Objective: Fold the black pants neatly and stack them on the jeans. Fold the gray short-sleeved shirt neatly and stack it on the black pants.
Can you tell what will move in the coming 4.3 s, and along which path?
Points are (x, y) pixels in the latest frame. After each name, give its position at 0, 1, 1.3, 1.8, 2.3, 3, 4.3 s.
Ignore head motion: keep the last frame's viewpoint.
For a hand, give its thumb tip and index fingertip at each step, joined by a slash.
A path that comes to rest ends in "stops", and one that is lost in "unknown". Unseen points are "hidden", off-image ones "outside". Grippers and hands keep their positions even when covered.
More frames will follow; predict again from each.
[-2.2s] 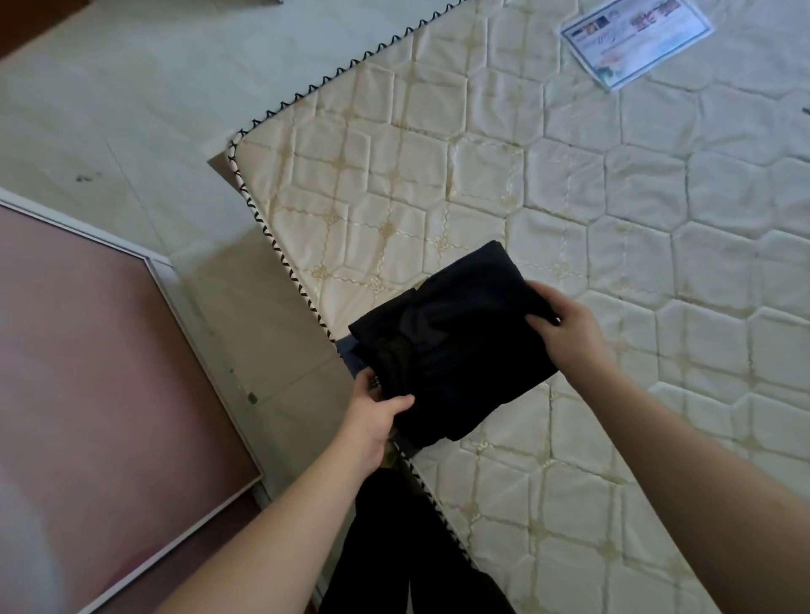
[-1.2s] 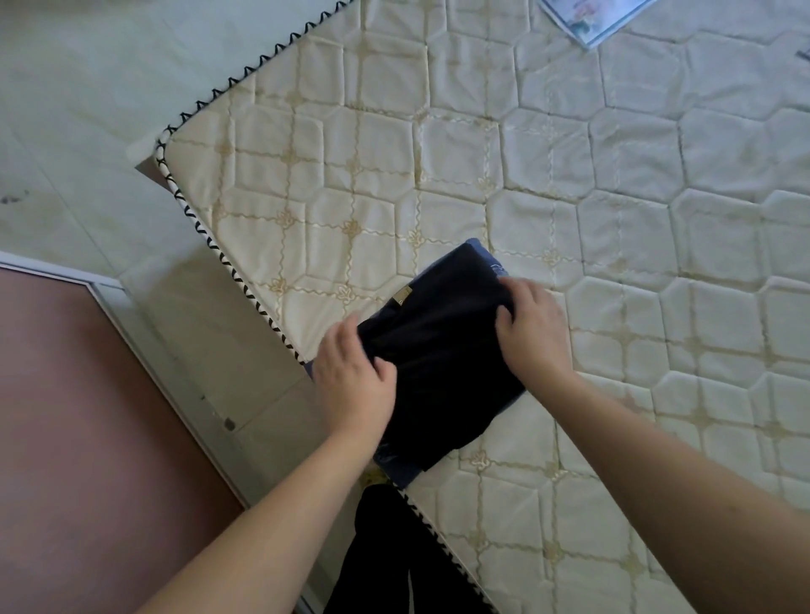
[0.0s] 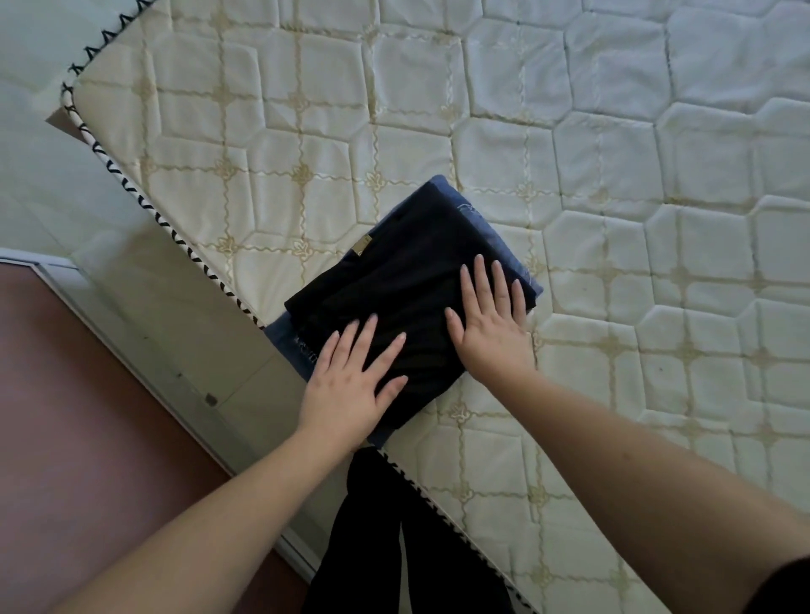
left hand: (399, 376)/(395, 333) outside unknown
right hand: (453, 309)/(472, 268) outside unknown

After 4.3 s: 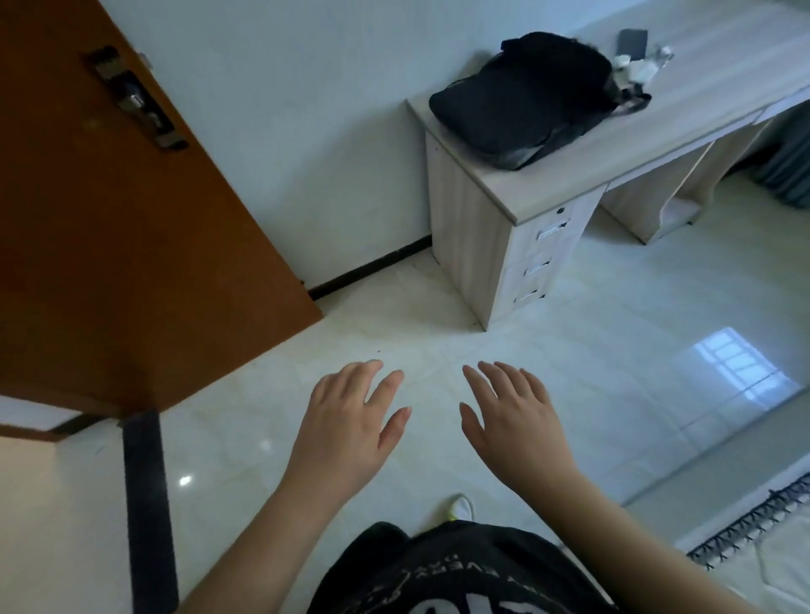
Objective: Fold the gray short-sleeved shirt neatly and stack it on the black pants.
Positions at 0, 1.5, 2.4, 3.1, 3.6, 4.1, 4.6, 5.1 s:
left hand: (403, 408)/(392, 382) outside outside outside outside outside outside outside
right hand: (470, 409)/(478, 376) outside outside outside outside outside outside outside

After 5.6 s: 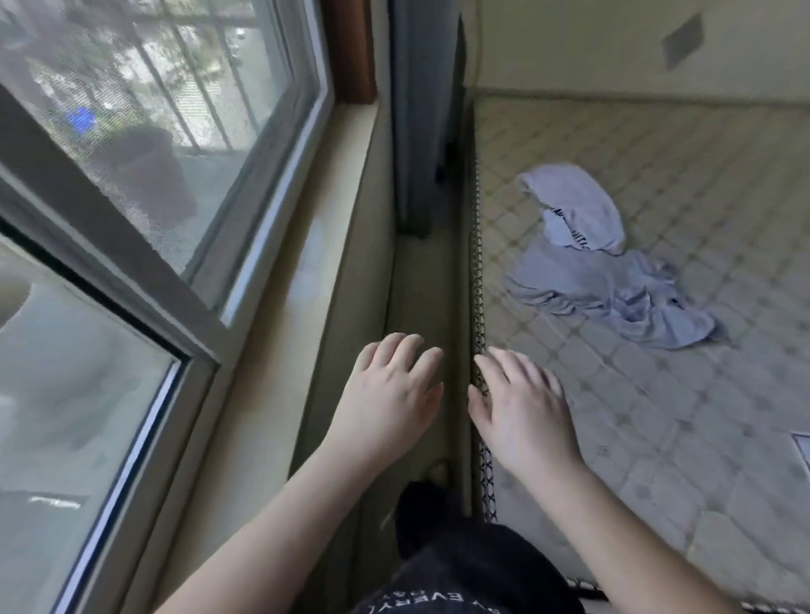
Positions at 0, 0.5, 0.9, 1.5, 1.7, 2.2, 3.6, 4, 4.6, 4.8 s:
gray short-sleeved shirt with plaid trim: (607, 294) (607, 294) (607, 294) (607, 294) (607, 294) (607, 294) (601, 290) (600, 292) (623, 275) (637, 258)
left hand: (430, 386)/(427, 358) (521, 240)/(519, 227) (589, 234)/(591, 222) (623, 229)/(642, 215) (612, 212)/(631, 198) (586, 207)/(605, 209) (521, 262)/(540, 277) (516, 277)/(529, 281) (577, 274)/(595, 267) (597, 255)/(625, 258)
right hand: (476, 389)/(484, 362) (561, 271)/(571, 254) (618, 268)/(631, 257) (650, 266)/(673, 259) (625, 252)/(645, 247) (616, 220)/(628, 229) (528, 279)/(536, 304) (540, 288)/(535, 290) (605, 282)/(609, 281) (624, 252)/(624, 254)

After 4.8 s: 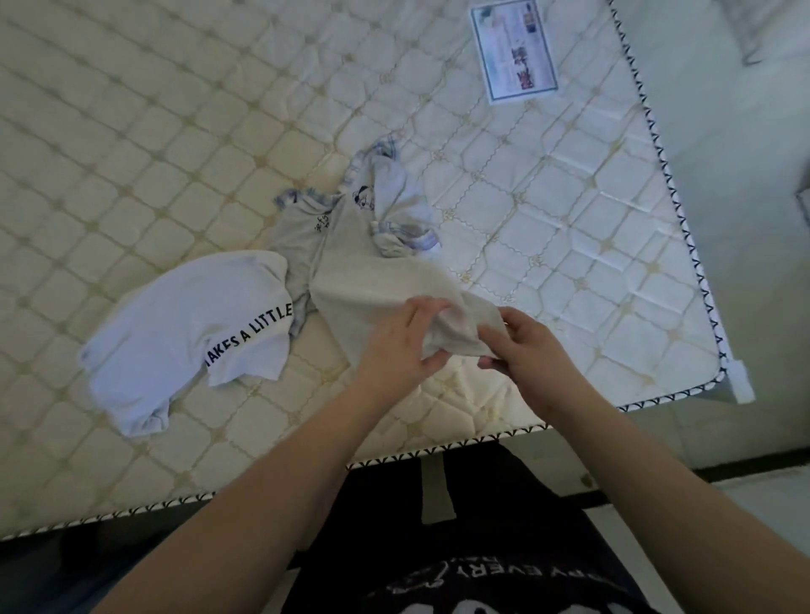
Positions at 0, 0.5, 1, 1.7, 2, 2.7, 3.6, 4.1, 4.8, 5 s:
gray short-sleeved shirt with plaid trim: (377, 266) (362, 266) (421, 197) (446, 274) (439, 263) (419, 289) (428, 310) (437, 317) (449, 302) (461, 303)
left hand: (447, 352)/(442, 307) (421, 249)/(420, 266) outside (253, 169)/(261, 170) (180, 101)/(197, 103) (202, 129)/(204, 101) (235, 226)/(280, 197) (278, 247)/(289, 228) (303, 276)/(312, 272) (348, 308)/(338, 296)
right hand: (477, 325)/(470, 320) (500, 268)/(471, 248) (461, 295)/(454, 297) (609, 285)/(609, 288) (608, 263)/(620, 303) (589, 325)/(549, 314) (603, 316)/(563, 297) (659, 327)/(639, 314) (668, 305)/(681, 308) (673, 299)/(685, 296)

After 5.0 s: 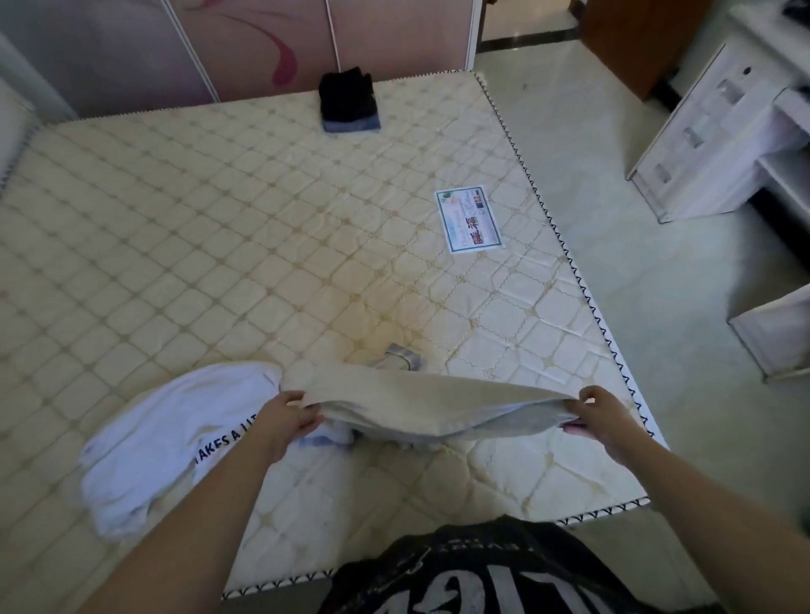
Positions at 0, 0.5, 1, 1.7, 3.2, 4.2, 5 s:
gray short-sleeved shirt with plaid trim: (418, 408) (423, 408) (419, 401) (433, 89) (432, 350) (433, 313) (432, 364)
left hand: (317, 408)/(312, 398) (270, 442)/(279, 431) (314, 345)/(315, 362) outside (328, 442)/(329, 452) (314, 380)/(318, 385) (333, 509)/(327, 519)
right hand: (567, 405)/(575, 403) (613, 394)/(605, 385) (565, 349)/(559, 357) outside (573, 407)/(571, 418) (571, 350)/(568, 352) (573, 472)/(579, 481)

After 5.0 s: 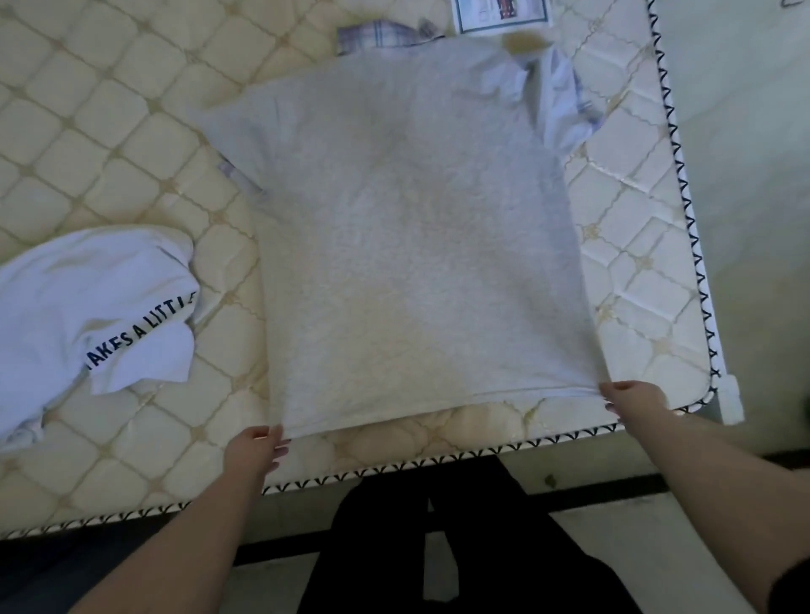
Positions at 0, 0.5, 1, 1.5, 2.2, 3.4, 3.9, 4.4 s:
gray short-sleeved shirt with plaid trim: (418, 234) (422, 249) (424, 261) (427, 261) (427, 261) (419, 242) (406, 238) (414, 242)
left hand: (280, 427)/(275, 435) (287, 456)/(278, 467) (283, 464)/(275, 471) (288, 376)/(282, 371) (226, 222)/(215, 203) (221, 204)/(220, 203) (207, 201)/(196, 206) (213, 207)/(203, 208)
right hand: (600, 386)/(603, 395) (602, 411)/(608, 420) (617, 422)/(628, 415) (514, 307)/(516, 299) (334, 210)/(333, 200) (337, 170)/(327, 179) stops

